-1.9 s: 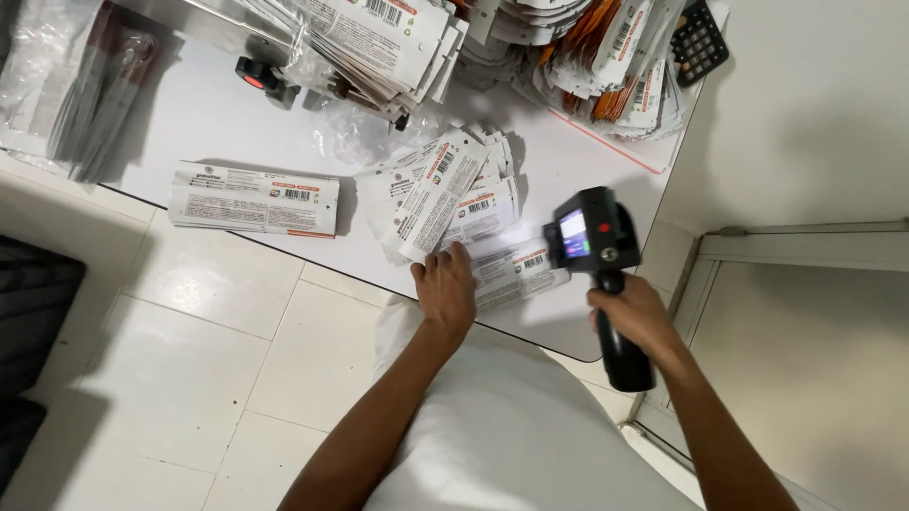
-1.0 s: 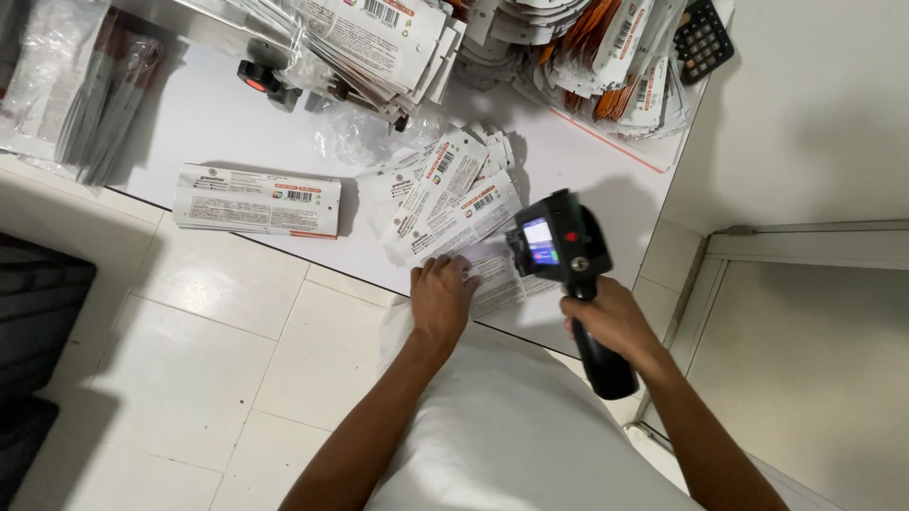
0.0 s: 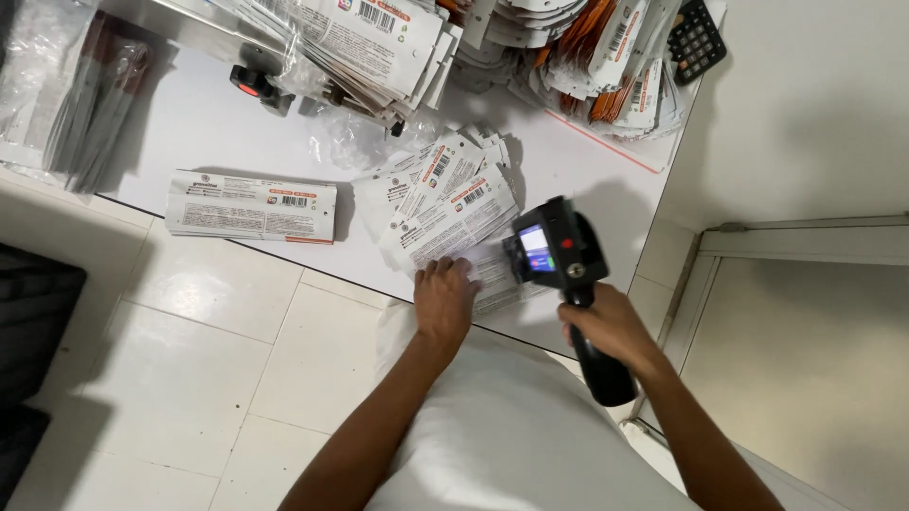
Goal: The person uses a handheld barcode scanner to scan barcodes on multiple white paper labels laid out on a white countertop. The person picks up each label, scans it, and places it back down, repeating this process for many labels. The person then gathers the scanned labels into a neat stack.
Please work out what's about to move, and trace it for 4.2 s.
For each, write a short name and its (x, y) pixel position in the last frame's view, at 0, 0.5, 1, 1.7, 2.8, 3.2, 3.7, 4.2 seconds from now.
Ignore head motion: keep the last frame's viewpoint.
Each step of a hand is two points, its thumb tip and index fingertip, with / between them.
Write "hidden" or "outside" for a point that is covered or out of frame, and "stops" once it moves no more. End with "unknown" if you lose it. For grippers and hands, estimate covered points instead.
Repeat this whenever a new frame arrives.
black handheld scanner: (575, 281) (629, 272) (634, 273) (563, 290) (600, 277) (641, 275) (641, 279) (570, 289)
white barcode label: (497, 280) (509, 278) (509, 279) (452, 220) hidden hidden hidden hidden
white barcode label: hidden hidden hidden (492, 284) (447, 230) hidden hidden hidden
white barcode label: hidden hidden hidden hidden (505, 278) (509, 277) (487, 241) (452, 213)
left hand: (475, 286)/(467, 275) (468, 289)/(466, 282) (466, 281)/(467, 279) (475, 291)/(466, 283) (471, 290)/(461, 280) (467, 280)/(465, 279) (434, 257)/(435, 255) (473, 292)/(462, 279)
right hand: (551, 313)/(562, 328) (601, 297)/(608, 309) (607, 300)/(610, 306) (543, 319)/(551, 331) (575, 309)/(586, 319) (612, 299)/(617, 307) (605, 305)/(612, 323) (547, 319)/(557, 329)

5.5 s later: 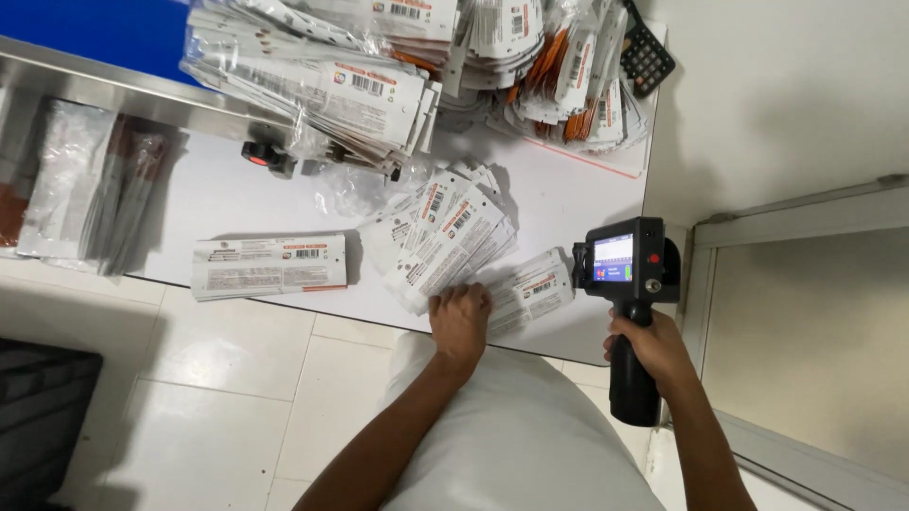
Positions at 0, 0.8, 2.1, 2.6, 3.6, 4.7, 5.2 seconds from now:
black handheld scanner: (633, 299) (574, 296) (620, 293) (595, 294) (608, 286) (621, 260) (638, 269)
white barcode label: (520, 297) (458, 233) hidden hidden hidden hidden hidden
white barcode label: hidden hidden (517, 296) (513, 296) (459, 246) hidden hidden
white barcode label: hidden hidden hidden hidden (518, 293) (474, 258) (474, 258)
left hand: (481, 306)/(480, 302) (492, 309)/(481, 300) (463, 277)/(452, 262) (488, 313)/(482, 302) (493, 315)/(486, 307) (506, 309)/(495, 277) (642, 373)/(641, 357)
right hand: (604, 326)/(606, 324) (560, 327)/(572, 337) (594, 318)/(601, 337) (578, 322)/(588, 333) (592, 315)/(601, 325) (600, 288)/(609, 298) (624, 297)/(621, 299)

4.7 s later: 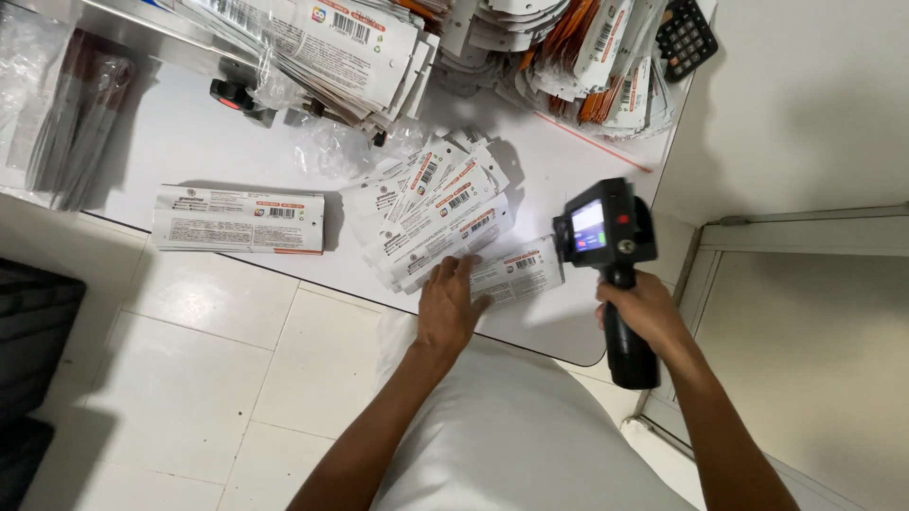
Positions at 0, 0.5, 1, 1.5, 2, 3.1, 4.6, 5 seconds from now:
black handheld scanner: (616, 264) (634, 277) (642, 280) (579, 283) (607, 264) (598, 265) (578, 265) (609, 262)
white barcode label: (507, 275) (507, 275) (505, 270) (460, 233) (460, 233) hidden hidden hidden
white barcode label: hidden hidden hidden hidden hidden hidden (500, 273) (481, 246)
left hand: (485, 299)/(477, 263) (614, 417)/(615, 401) (465, 266)/(464, 261) (471, 273)/(467, 262) (467, 269)/(465, 266) (468, 267)/(464, 264) (468, 268)/(463, 269) (443, 252)/(442, 249)
right hand: (589, 292)/(597, 303) (613, 306)/(609, 307) (612, 309)/(615, 314) (554, 312)/(562, 323) (581, 289)/(589, 301) (572, 293)/(581, 302) (556, 292)/(568, 304) (581, 287)/(590, 301)

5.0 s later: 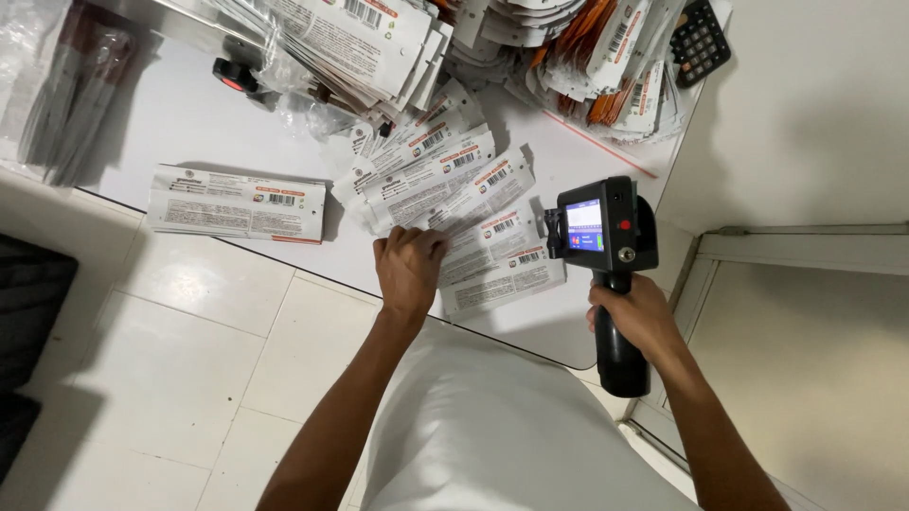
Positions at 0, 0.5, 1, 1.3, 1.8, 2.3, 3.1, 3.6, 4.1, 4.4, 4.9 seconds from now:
black handheld scanner: (614, 267) (555, 277) (622, 264) (590, 274) (615, 265) (554, 277) (555, 279) (601, 267) (564, 279) (589, 269) (583, 276)
white barcode label: (483, 244) (468, 215) hidden hidden hidden hidden hidden hidden hidden hidden hidden
white barcode label: (504, 280) (488, 278) (474, 215) hidden hidden hidden hidden hidden hidden hidden hidden
white barcode label: hidden hidden (505, 272) (499, 275) (504, 272) (458, 208) hidden hidden hidden hidden hidden
white barcode label: hidden hidden hidden hidden hidden hidden (488, 272) (505, 271) (450, 209) hidden hidden
white barcode label: hidden hidden hidden hidden hidden hidden hidden hidden (491, 273) (498, 271) (472, 229)
left hand: (444, 248)/(444, 246) (468, 267)/(460, 257) (460, 266)/(459, 266) (461, 265)/(460, 264) (464, 265)/(464, 262) (465, 267)/(458, 263) (469, 269)/(461, 264) (464, 267)/(463, 265) (466, 262)/(460, 250) (462, 264)/(459, 264) (455, 246)/(449, 235)
right hand: (583, 291)/(591, 306) (531, 306)/(544, 317) (591, 287)/(599, 300) (564, 301)/(573, 317) (584, 293)/(593, 304) (531, 307)/(544, 316) (532, 307)/(546, 325) (576, 294)/(583, 307) (539, 307)/(550, 324) (563, 297)/(572, 309) (555, 305)/(564, 318)

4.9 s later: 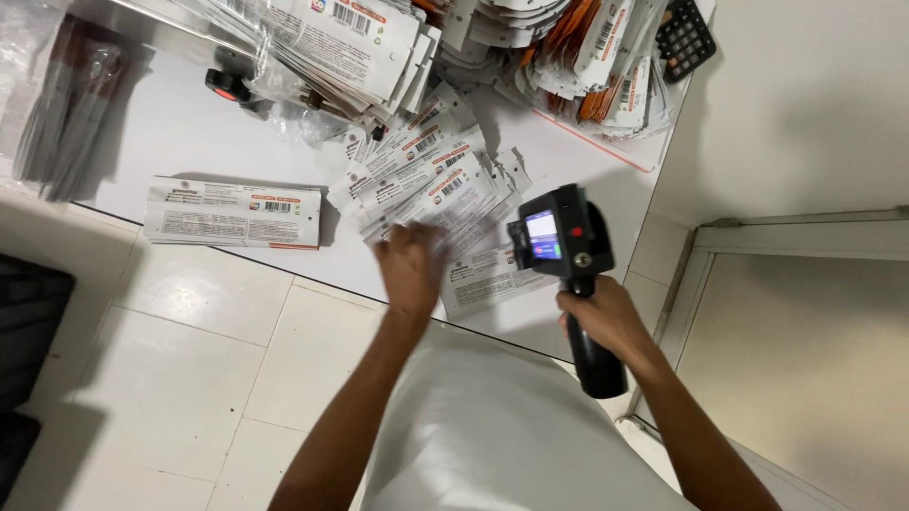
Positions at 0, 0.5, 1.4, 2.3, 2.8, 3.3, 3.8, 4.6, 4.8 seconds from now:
black handheld scanner: (577, 273) (608, 262) (574, 273) (599, 265) (544, 275) (594, 268) (594, 260) (583, 266) (542, 273)
white barcode label: (466, 230) (443, 211) hidden hidden hidden hidden hidden hidden hidden
white barcode label: (494, 277) (489, 253) (460, 228) (434, 212) hidden hidden hidden hidden hidden
white barcode label: hidden hidden (493, 277) (499, 269) (482, 274) (437, 227) (439, 217) hidden hidden
white barcode label: hidden hidden hidden hidden hidden (495, 276) (498, 268) (458, 231) (437, 222)
left hand: (450, 248)/(444, 237) (450, 256)/(448, 251) (450, 247)/(441, 233) (456, 267)/(454, 264) (460, 268)/(453, 265) (410, 232)/(393, 206) (457, 266)/(458, 264) (433, 245)/(427, 229) (465, 270)/(461, 258)
right hand: (550, 301)/(559, 315) (584, 285)/(589, 307) (548, 300)/(559, 320) (568, 288)/(585, 310) (522, 301)/(535, 312) (563, 293)/(576, 316) (568, 287)/(579, 302) (556, 295)/(569, 316) (524, 299)/(538, 317)

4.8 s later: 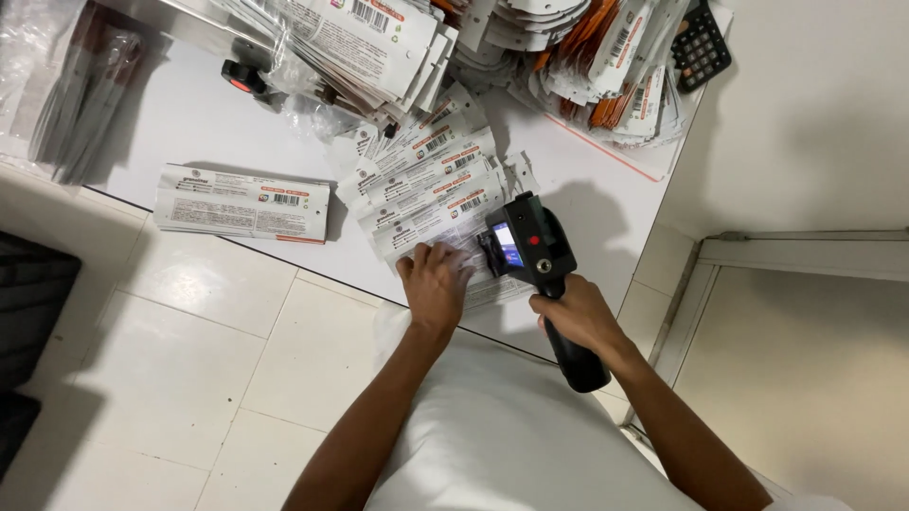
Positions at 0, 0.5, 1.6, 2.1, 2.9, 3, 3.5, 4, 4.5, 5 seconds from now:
black handheld scanner: (547, 277) (618, 264) (607, 273) (585, 273) (604, 277) (573, 281) (620, 264) (636, 275) (629, 279) (579, 272)
white barcode label: (487, 277) (498, 268) (461, 220) (451, 223) hidden hidden hidden hidden hidden hidden
white barcode label: hidden hidden (500, 277) (499, 275) (468, 240) (460, 228) (460, 228) hidden hidden hidden
white barcode label: hidden hidden hidden hidden (503, 276) (503, 276) (503, 276) (511, 274) (467, 213) (460, 221)
left hand: (469, 271)/(466, 259) (462, 266)/(463, 264) (422, 234)/(406, 214) (470, 278)/(469, 268) (462, 258)/(450, 235) (480, 280)/(473, 257) (567, 376)/(594, 316) (492, 269)/(475, 256) (419, 224)/(414, 200) (464, 268)/(458, 268)
right hand: (528, 302)/(541, 320) (588, 287)/(591, 312) (574, 297)/(582, 319) (560, 297)/(570, 314) (576, 299)/(582, 316) (551, 307)/(561, 325) (603, 292)/(606, 303) (606, 303)/(611, 308) (601, 304)/(606, 317) (557, 299)/(568, 308)

